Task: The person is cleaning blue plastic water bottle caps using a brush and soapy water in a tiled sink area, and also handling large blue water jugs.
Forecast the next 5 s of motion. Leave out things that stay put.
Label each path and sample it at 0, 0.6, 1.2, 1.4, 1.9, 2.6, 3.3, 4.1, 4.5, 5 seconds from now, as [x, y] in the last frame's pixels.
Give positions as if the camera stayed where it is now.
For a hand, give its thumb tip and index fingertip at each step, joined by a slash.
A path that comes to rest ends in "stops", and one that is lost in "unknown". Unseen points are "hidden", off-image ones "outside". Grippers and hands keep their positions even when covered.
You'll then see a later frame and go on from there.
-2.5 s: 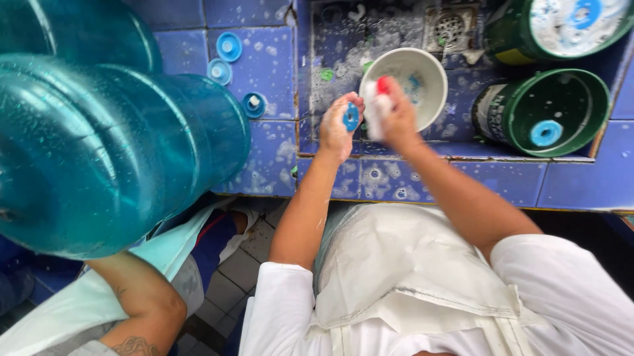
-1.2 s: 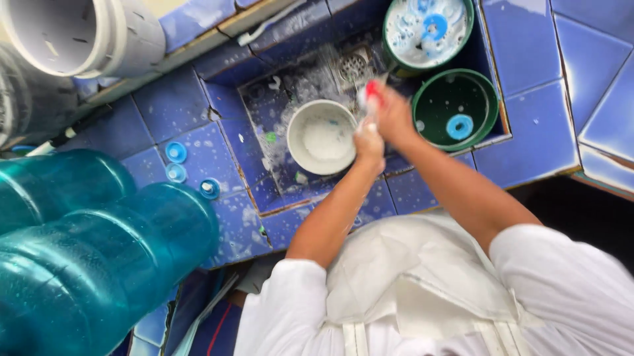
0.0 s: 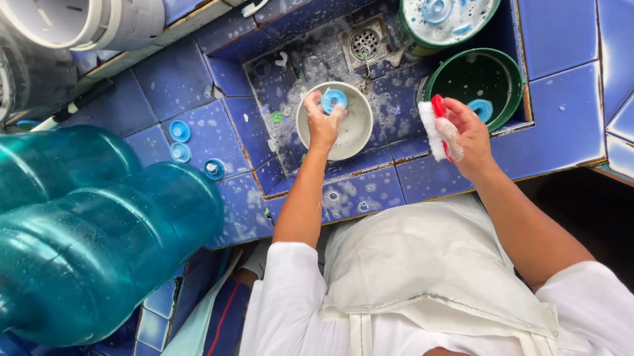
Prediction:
red scrub brush with white bristles: [436, 127] [345, 99] [366, 102] [337, 127] [452, 49] [481, 143] [388, 106] [333, 123] [330, 121] [324, 123]
blue bottle cap: [334, 101] [349, 125] [332, 119] [353, 97] [417, 26] outside stops
blue bottle cap: hidden hidden hidden hidden hidden hidden [345, 115] [280, 167] [269, 165] [307, 139]
left hand: [341, 109]/[320, 101] [326, 105]/[341, 104] [317, 103]/[324, 104] [324, 109]/[334, 102] [397, 9]/[410, 7] [354, 138]/[350, 130] [349, 104]/[351, 106] [282, 166]/[284, 156] [262, 151]/[272, 143] [308, 118]/[322, 113]
right hand: [437, 120]/[443, 99] [341, 115]/[342, 95] [364, 115]/[367, 89] [343, 135]/[341, 113] [450, 51]/[468, 21] [485, 143]/[496, 122] [390, 107]/[397, 83] [334, 131]/[338, 116] [330, 129]/[331, 113] [318, 142]/[318, 125]

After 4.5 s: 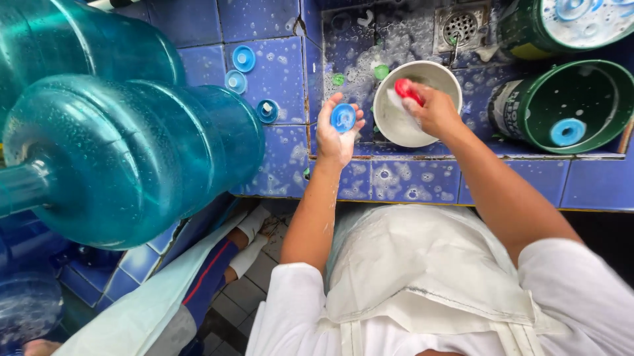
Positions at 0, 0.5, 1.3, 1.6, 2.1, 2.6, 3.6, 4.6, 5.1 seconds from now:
red scrub brush with white bristles: [405, 94] [410, 93] [462, 126] [561, 161] [583, 167] [552, 91] [449, 98] [466, 83] [453, 95]
blue bottle cap: [343, 118] [381, 105] [430, 88] [540, 32] [618, 11] stops
blue bottle cap: hidden hidden hidden hidden hidden [446, 97] hidden hidden [425, 63]
left hand: [334, 102]/[345, 98] [384, 84]/[399, 84] [432, 65]/[441, 73] outside/[556, 12] [428, 112]/[417, 95] [456, 82]/[448, 75] [424, 72]/[452, 83] [462, 73]/[477, 78] [415, 40]/[437, 46]
right hand: [404, 102]/[408, 87] [395, 111]/[400, 93] [455, 125]/[459, 108] [561, 160]/[567, 144] [576, 171]/[590, 155] [541, 96]/[562, 74] [435, 113]/[445, 93] [460, 102]/[467, 77] [443, 110]/[448, 88]

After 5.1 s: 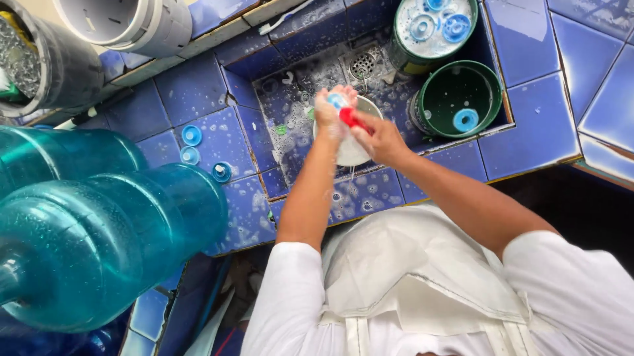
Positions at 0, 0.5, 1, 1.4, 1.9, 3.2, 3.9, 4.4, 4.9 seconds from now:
red scrub brush with white bristles: [350, 120] [400, 98] [356, 114] [328, 145] [331, 131] hidden hidden hidden hidden
white toothbrush: [285, 16] [285, 16] [285, 16] [285, 16] [292, 27] [336, 183] [336, 148] [348, 153] [348, 145]
blue bottle cap: [337, 101] [347, 109] [321, 122] [306, 129] [279, 193] [338, 198] [313, 155] [316, 153] [320, 151]
left hand: [322, 87]/[341, 87] [335, 91]/[341, 101] [323, 115]/[342, 117] [299, 118]/[307, 115] [264, 186]/[271, 185] [332, 165]/[340, 170] [303, 145]/[321, 141] [336, 165]/[327, 169] [301, 137]/[323, 133]
right hand: [352, 132]/[350, 115] [404, 103]/[410, 80] [359, 127]/[360, 111] [330, 154]/[329, 138] [301, 31]/[286, 22] [336, 183]/[337, 183] [332, 153]/[340, 166] [348, 158]/[357, 156] [348, 152]/[355, 167]

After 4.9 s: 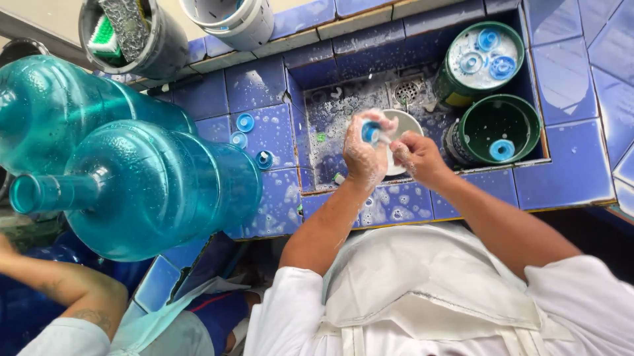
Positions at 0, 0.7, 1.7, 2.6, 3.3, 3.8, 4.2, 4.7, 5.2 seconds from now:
white toothbrush: [389, 141] [380, 149] [385, 154] [414, 150] [456, 116] [412, 154] [447, 135] [430, 146] [408, 163]
blue bottle cap: [371, 132] [365, 134] [357, 131] [399, 122] [397, 115] [405, 116] [412, 116] [417, 133] [398, 166]
left hand: [357, 116]/[377, 116] [357, 118]/[377, 121] [340, 116]/[365, 112] [410, 124]/[409, 122] [394, 104]/[407, 98] [402, 125]/[407, 129] [416, 108]/[413, 103] [420, 127]/[416, 118] [405, 149]/[410, 165]
right hand: [393, 142]/[396, 157] [379, 152]/[389, 156] [388, 164]/[386, 169] [414, 149]/[414, 149] [450, 123]/[451, 119] [413, 149]/[410, 149] [450, 139]/[448, 134] [435, 152]/[435, 154] [422, 174]/[415, 172]

